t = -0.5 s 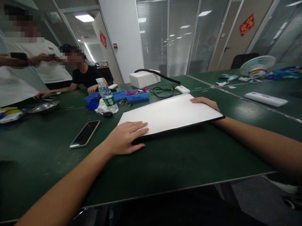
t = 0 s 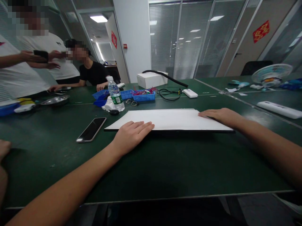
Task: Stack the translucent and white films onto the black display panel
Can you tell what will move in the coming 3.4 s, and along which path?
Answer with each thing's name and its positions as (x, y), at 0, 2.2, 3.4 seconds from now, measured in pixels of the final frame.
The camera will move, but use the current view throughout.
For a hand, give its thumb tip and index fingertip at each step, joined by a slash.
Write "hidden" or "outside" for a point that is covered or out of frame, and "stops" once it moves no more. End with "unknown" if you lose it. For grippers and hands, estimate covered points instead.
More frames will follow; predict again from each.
black display panel: (171, 131) (230, 115) hidden
white film sheet: (169, 119) (220, 104) (220, 104)
left hand: (145, 129)/(153, 125) (135, 133)/(146, 133) (128, 130)/(133, 113)
right hand: (210, 117)/(199, 115) (262, 120)/(262, 120) unknown

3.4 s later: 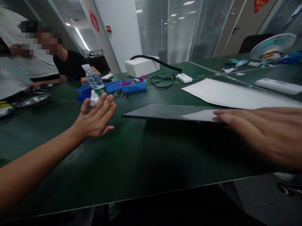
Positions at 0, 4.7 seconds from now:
left hand: (114, 125)/(117, 107) (169, 204)/(177, 179)

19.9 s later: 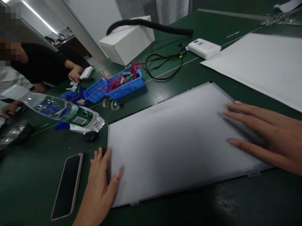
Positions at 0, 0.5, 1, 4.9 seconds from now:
translucent film: (177, 143) (177, 144) (177, 144) (116, 145)
left hand: (115, 172)/(110, 150) (122, 171)/(110, 149) stops
right hand: (236, 144)/(223, 114) (234, 150)/(219, 121) (233, 151)/(217, 121) unknown

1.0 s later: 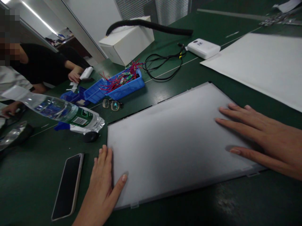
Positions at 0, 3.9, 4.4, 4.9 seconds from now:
translucent film: (177, 144) (116, 145) (116, 145) hidden

